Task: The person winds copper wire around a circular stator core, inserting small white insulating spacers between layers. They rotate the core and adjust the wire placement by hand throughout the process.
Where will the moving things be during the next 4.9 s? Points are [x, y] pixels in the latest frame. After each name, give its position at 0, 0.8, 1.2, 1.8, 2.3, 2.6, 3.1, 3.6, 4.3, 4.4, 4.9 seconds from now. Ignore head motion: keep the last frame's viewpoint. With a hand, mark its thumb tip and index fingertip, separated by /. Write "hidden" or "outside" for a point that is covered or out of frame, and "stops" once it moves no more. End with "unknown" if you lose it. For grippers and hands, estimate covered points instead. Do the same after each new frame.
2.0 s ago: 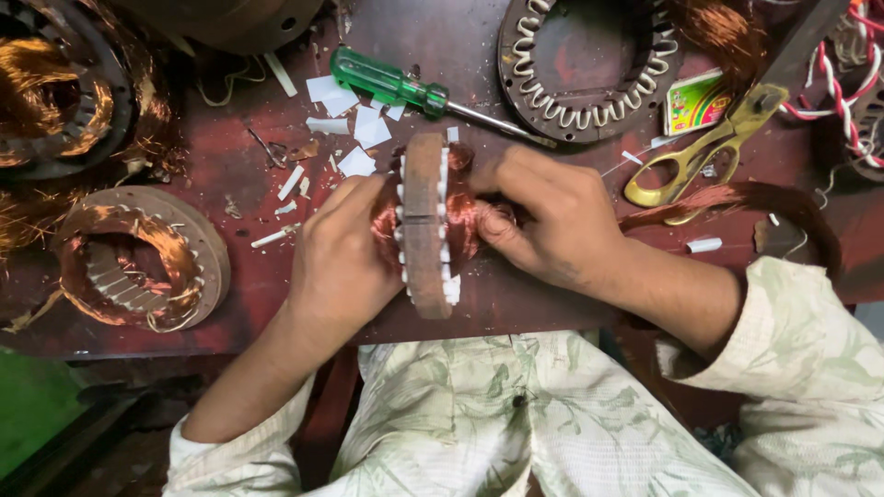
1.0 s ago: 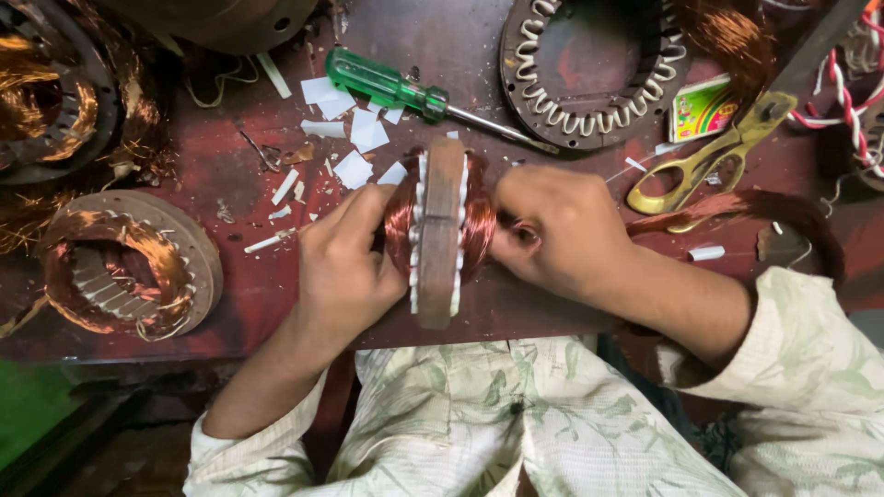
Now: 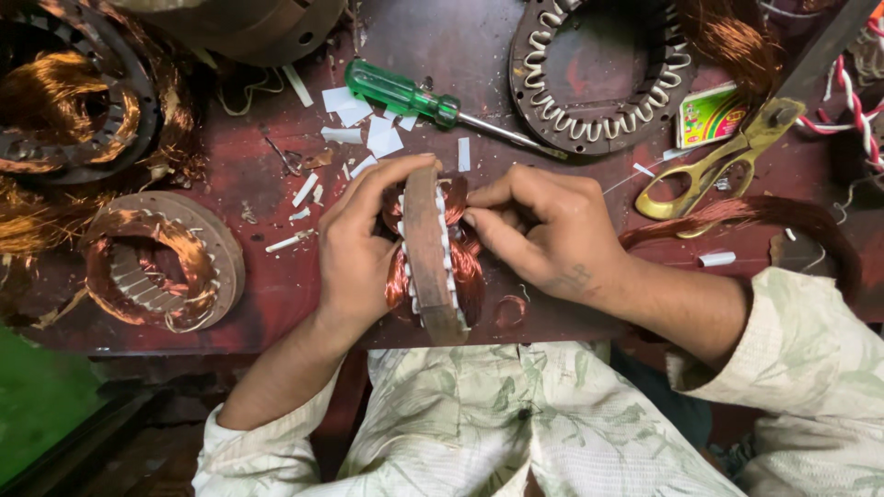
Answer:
stator core with copper windings and white slot liners: [431, 254] [430, 253] [436, 257] [412, 255] [431, 256] [439, 261] [418, 292] [401, 266] [405, 269] [417, 270] [409, 280]
small white insulating paper piece: hidden hidden hidden hidden hidden hidden hidden hidden [389, 124] [381, 132] [403, 161]
large loop of dark copper wire: [767, 210] [767, 210] [767, 210] [767, 210] [767, 210] [767, 210] [767, 210] [656, 111] [658, 112] [665, 135] [665, 135]
left hand: [444, 224]/[425, 153] [396, 212]/[428, 157] [433, 223]/[433, 166] [438, 245]/[432, 149] [400, 228]/[433, 160] [433, 232]/[435, 167] [407, 248]/[426, 203] [405, 234]/[408, 182] [406, 232]/[403, 178] [394, 237]/[408, 179] [419, 239]/[410, 185]
right hand: [475, 216]/[479, 202] [471, 220]/[488, 212] [468, 223]/[486, 213] [472, 214]/[478, 204] [475, 205]/[493, 202] [474, 207]/[491, 197] [453, 174]/[433, 145] [374, 93]/[349, 70] [394, 117]/[388, 92] [403, 133]/[397, 112] [414, 153]/[400, 122]

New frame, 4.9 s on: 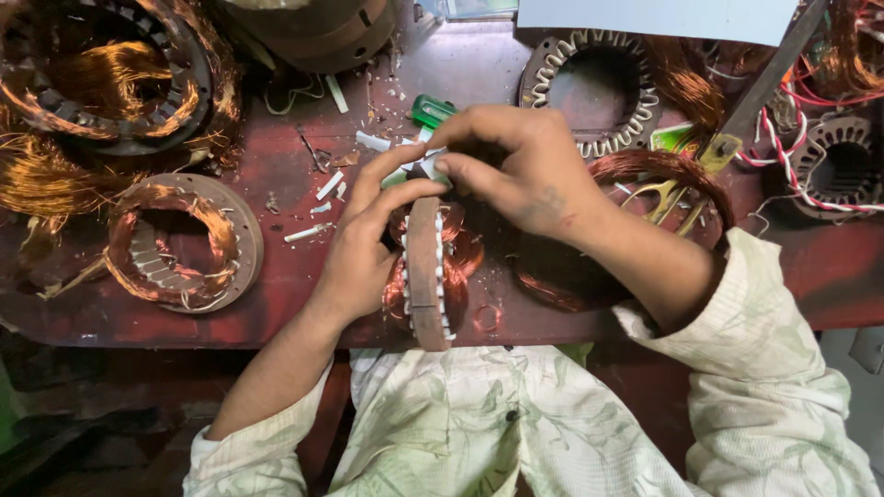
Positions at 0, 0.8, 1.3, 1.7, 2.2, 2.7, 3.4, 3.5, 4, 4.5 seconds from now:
stator core with copper windings and white slot liners: [428, 273] [436, 272] [412, 268] [389, 267] [410, 263] [397, 264] [408, 263] [426, 267] [408, 262] [394, 264]
small white insulating paper piece: [434, 166] [440, 148] [471, 130] [438, 238] [441, 224] [436, 230] [443, 229] [442, 229] stops
left hand: [437, 239]/[438, 186] [421, 239]/[438, 187] [417, 239]/[426, 189] [423, 239]/[413, 195] [422, 247]/[414, 185] [428, 243]/[416, 185] [427, 268]/[410, 186] [427, 239]/[421, 184] [429, 250]/[420, 184] [430, 238]/[417, 184]
right hand: [446, 158]/[436, 133] [450, 149]/[437, 132] [472, 130]/[470, 123] [454, 244]/[458, 229] [458, 245]/[453, 233] [468, 255]/[447, 233] [465, 251]/[461, 234] [468, 251]/[467, 233] [461, 247]/[454, 230] [451, 231]/[460, 220]

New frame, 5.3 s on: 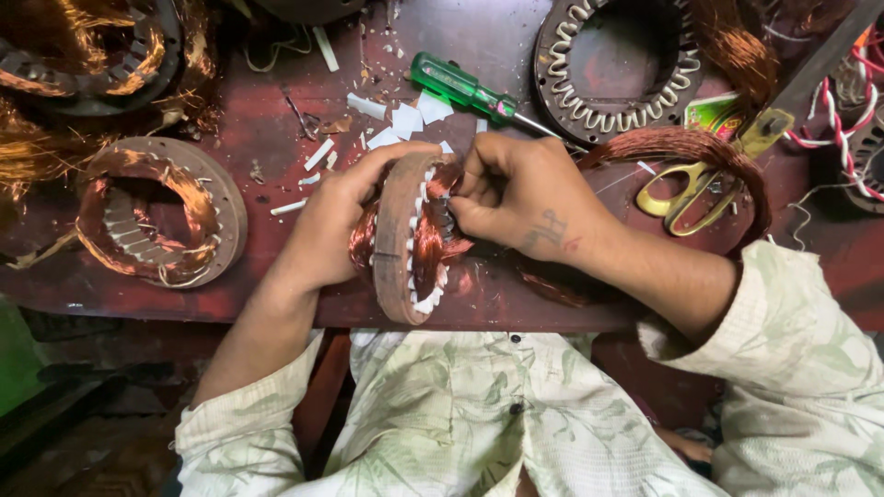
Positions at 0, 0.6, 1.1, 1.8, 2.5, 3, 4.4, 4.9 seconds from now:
stator core with copper windings and white slot liners: [409, 236] [424, 240] [435, 239] [404, 241] [406, 246] [419, 240] [423, 218] [422, 217]
left hand: [424, 233]/[429, 154] [411, 192]/[420, 142] [396, 195]/[429, 146] [431, 214]/[428, 146] [444, 262]/[389, 155] [378, 204]/[417, 144] [416, 288]/[392, 219] [411, 285]/[387, 209]
right hand: [457, 205]/[475, 193] [458, 196]/[466, 170] [466, 197]/[469, 171] [464, 222]/[480, 195] [460, 251]/[464, 214] [478, 256]/[495, 223] [452, 249]/[449, 200] [462, 249]/[452, 203]

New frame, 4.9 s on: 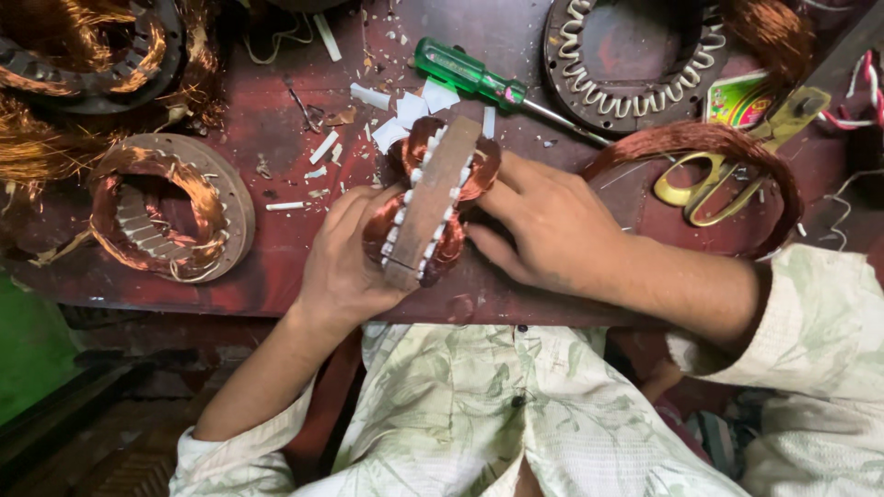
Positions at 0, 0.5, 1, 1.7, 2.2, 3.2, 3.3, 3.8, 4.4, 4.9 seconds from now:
stator core with copper windings and white slot liners: [432, 203] [419, 202] [408, 210] [405, 205] [404, 198] [428, 187] [433, 194] [428, 200] [444, 219] [429, 213]
left hand: [423, 273]/[396, 195] [444, 291]/[392, 194] [441, 289]/[400, 196] [435, 271]/[376, 176] [433, 277]/[370, 173] [448, 249]/[407, 202] [407, 261]/[398, 203] [388, 211]/[395, 191] [415, 228]/[386, 210] [417, 214]/[398, 198]
right hand: [474, 237]/[464, 188] [459, 230]/[449, 189] [477, 233]/[471, 215] [478, 231]/[462, 214] [500, 223]/[488, 208] [478, 220]/[469, 185] [483, 223]/[479, 201] [474, 222]/[468, 184] [479, 223]/[493, 203] [465, 222]/[460, 188]

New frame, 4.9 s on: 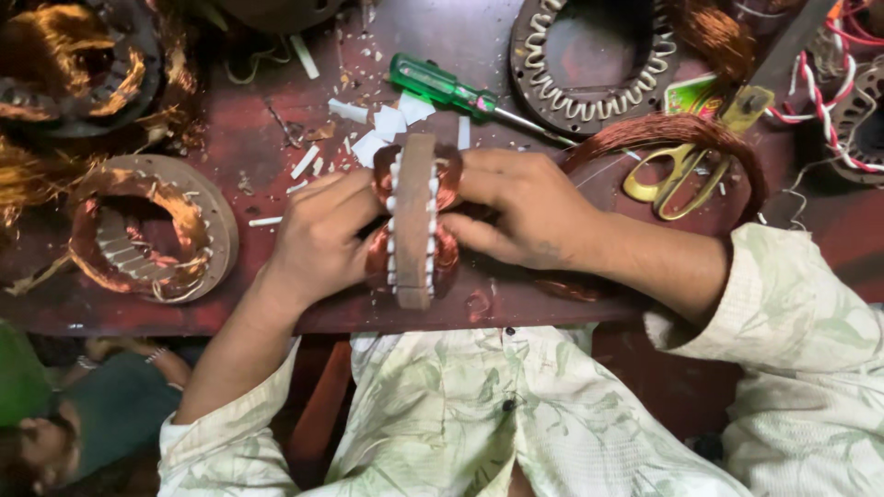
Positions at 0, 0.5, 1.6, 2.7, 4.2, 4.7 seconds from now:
stator core with copper windings and white slot liners: [414, 221] [401, 224] [414, 230] [402, 223] [398, 194] [394, 206]
left hand: [403, 223]/[384, 208] [364, 203]/[355, 196] [378, 215]/[371, 200] [362, 215]/[366, 200] [420, 286]/[385, 206] [427, 283]/[395, 220]
right hand: [448, 228]/[443, 197] [469, 257]/[444, 252] [485, 267]/[467, 250] [482, 278]/[454, 238] [458, 242]/[468, 220] [446, 226]/[464, 201]

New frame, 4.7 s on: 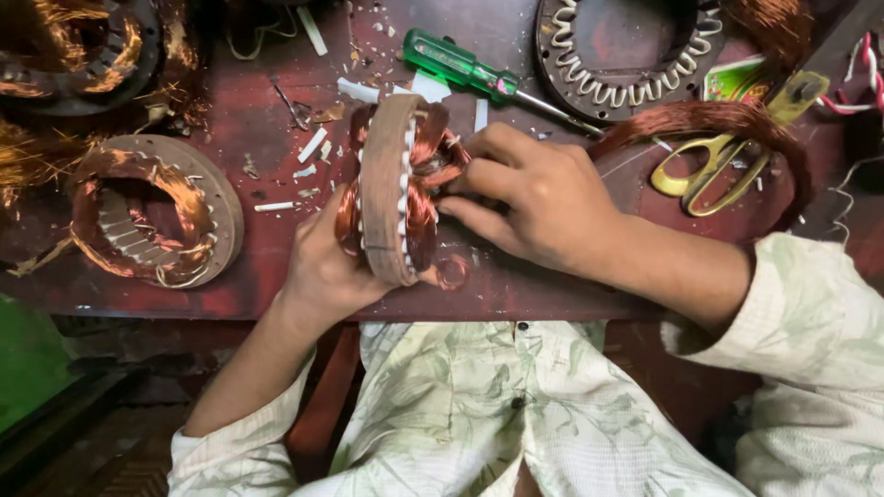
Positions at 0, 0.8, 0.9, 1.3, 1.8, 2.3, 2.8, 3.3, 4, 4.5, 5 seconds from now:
stator core with copper windings and white slot liners: [395, 189] [413, 204] [402, 211] [401, 188] [403, 175] [400, 192] [400, 171] [420, 184] [423, 188] [397, 183] [399, 181]
left hand: [430, 270]/[396, 204] [406, 245]/[397, 192] [404, 236]/[391, 184] [411, 244]/[379, 211] [405, 248]/[396, 212] [393, 236]/[372, 188] [423, 247]/[379, 172] [401, 255]/[391, 210] [413, 258]/[391, 201] [436, 260]/[393, 204] [419, 249]/[384, 198]
right hand: [450, 212]/[470, 185] [470, 224]/[463, 202] [464, 227]/[450, 204] [454, 232]/[465, 204] [452, 221]/[454, 185] [465, 214]/[469, 198] [459, 219]/[449, 188] [465, 223]/[478, 199] [470, 218]/[478, 197] [490, 217]/[443, 201] [462, 218]/[460, 198]

